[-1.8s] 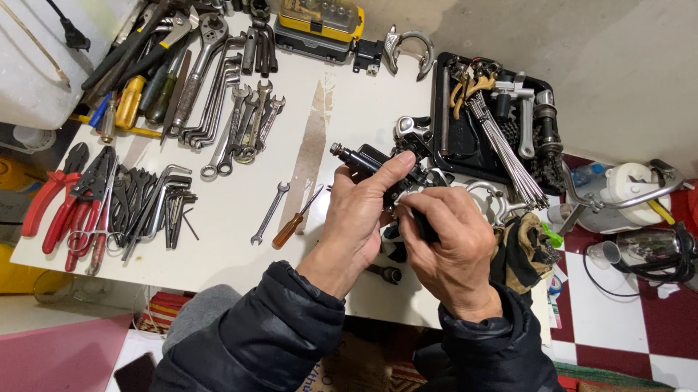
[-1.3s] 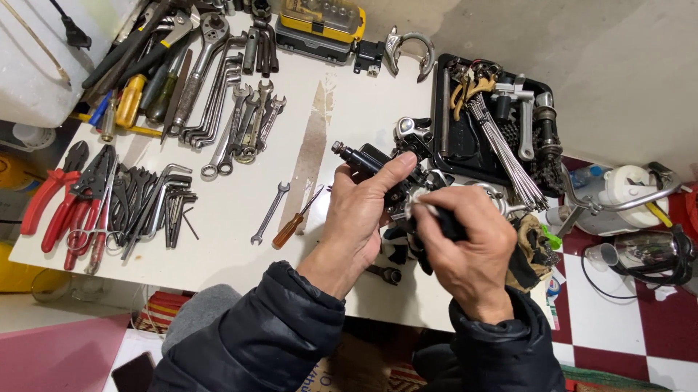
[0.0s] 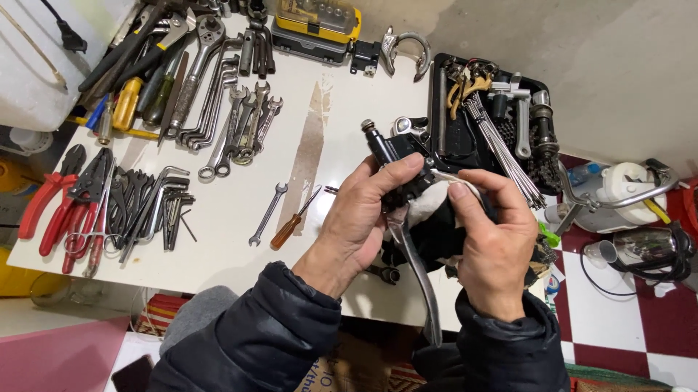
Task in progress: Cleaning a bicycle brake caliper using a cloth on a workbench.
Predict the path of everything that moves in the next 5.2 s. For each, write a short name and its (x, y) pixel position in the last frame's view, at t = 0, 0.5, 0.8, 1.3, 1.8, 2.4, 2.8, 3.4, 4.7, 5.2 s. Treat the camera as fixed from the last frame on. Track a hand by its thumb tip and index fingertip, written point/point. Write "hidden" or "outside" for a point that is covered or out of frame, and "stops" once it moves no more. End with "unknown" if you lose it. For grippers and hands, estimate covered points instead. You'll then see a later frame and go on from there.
black and white striped cloth: (438, 220) (446, 219) (426, 224) (432, 215) (410, 221) (433, 214) (430, 211) (438, 209) (429, 223) (439, 222)
left hand: (420, 162)/(409, 156) (403, 146)/(378, 160) (378, 146)/(379, 163) (389, 146)/(368, 149) (403, 154)/(371, 147) (383, 140)/(370, 142) (392, 146)/(383, 152) (401, 152)/(392, 152) (412, 156)/(398, 155) (395, 145)/(399, 155)
right hand: (453, 185)/(461, 171) (484, 183)/(486, 168) (414, 202)/(423, 186) (442, 189)/(453, 178) (396, 202)/(393, 199) (453, 186)/(461, 173) (410, 191)/(414, 178) (423, 189)/(426, 180) (429, 190)/(429, 185) (463, 184)/(472, 173)

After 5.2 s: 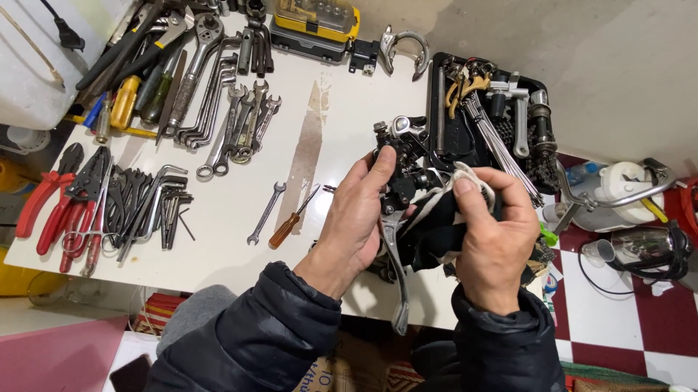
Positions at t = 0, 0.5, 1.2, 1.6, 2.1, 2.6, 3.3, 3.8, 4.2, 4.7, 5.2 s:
black brake master cylinder with silver lever: (397, 196) (412, 191) (433, 202) (435, 204) (426, 199) (419, 190) (398, 185) (401, 189) (399, 190) (407, 191) (414, 198)
black and white striped cloth: (436, 220) (446, 231) (455, 245) (454, 245) (459, 231) (449, 234) (431, 222) (438, 224) (433, 229) (435, 234) (443, 244)
left hand: (392, 143)/(396, 153) (442, 220)/(414, 137) (433, 237)/(448, 150) (432, 240)/(453, 154) (440, 235)/(447, 147) (442, 214)/(436, 149) (394, 146)/(414, 166) (401, 148)/(423, 170) (393, 150)/(407, 166) (403, 146)/(413, 170) (423, 158)/(427, 180)
right hand: (459, 181)/(469, 171) (458, 181)/(468, 170) (451, 202)/(460, 188) (445, 191)/(451, 183) (476, 177)/(480, 172) (471, 184)/(465, 176) (426, 196)/(430, 187) (448, 185)/(460, 173) (423, 199)/(429, 187) (437, 198)/(439, 189) (447, 197)/(452, 187)

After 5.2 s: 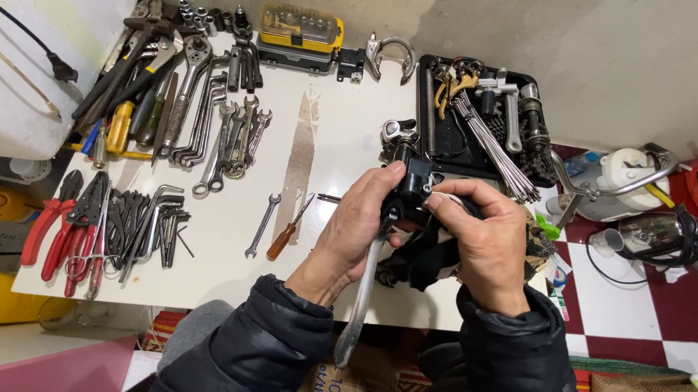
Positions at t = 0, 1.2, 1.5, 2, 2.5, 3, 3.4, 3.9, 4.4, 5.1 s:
black brake master cylinder with silver lever: (398, 203) (405, 208) (388, 197) (382, 201) (384, 202) (386, 204) (384, 202) (383, 203) (386, 203) (402, 214)
black and white striped cloth: (431, 246) (441, 233) (438, 223) (418, 236) (421, 236) (416, 234) (418, 229) (417, 230) (425, 225) (437, 230)
left hand: (403, 163)/(411, 184) (418, 171)/(422, 182) (383, 151)/(407, 179) (375, 157)/(391, 181) (366, 164)/(393, 173) (367, 165)/(392, 184) (367, 163)/(393, 188) (366, 161)/(391, 183) (371, 161)/(396, 184) (389, 164)/(410, 192)
right hand: (432, 200)/(436, 190) (459, 173)/(465, 168) (466, 174)/(468, 165) (410, 206)/(417, 190) (402, 212)/(403, 207) (411, 200)/(415, 192) (430, 193)/(431, 190) (419, 201)/(420, 198) (434, 185)/(437, 181) (440, 172)/(446, 173)

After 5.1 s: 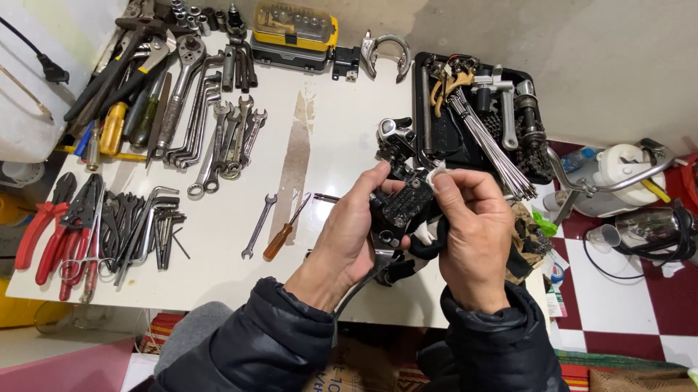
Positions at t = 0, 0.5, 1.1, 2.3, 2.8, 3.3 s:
black brake master cylinder with silver lever: (397, 213) (398, 216) (397, 221) (397, 231) (397, 230) (384, 208)
black and white striped cloth: (432, 229) (436, 232) (440, 236) (434, 239) (428, 252) (428, 225)
left hand: (383, 163)/(405, 191) (387, 162)/(406, 192) (387, 156)/(401, 193) (418, 193)/(404, 213) (414, 187)/(404, 216) (400, 168)/(392, 180)
right hand: (434, 171)/(440, 172) (441, 177)/(438, 180) (454, 182)/(440, 174) (446, 183)/(429, 196) (416, 201)/(413, 197) (466, 175)/(464, 177)

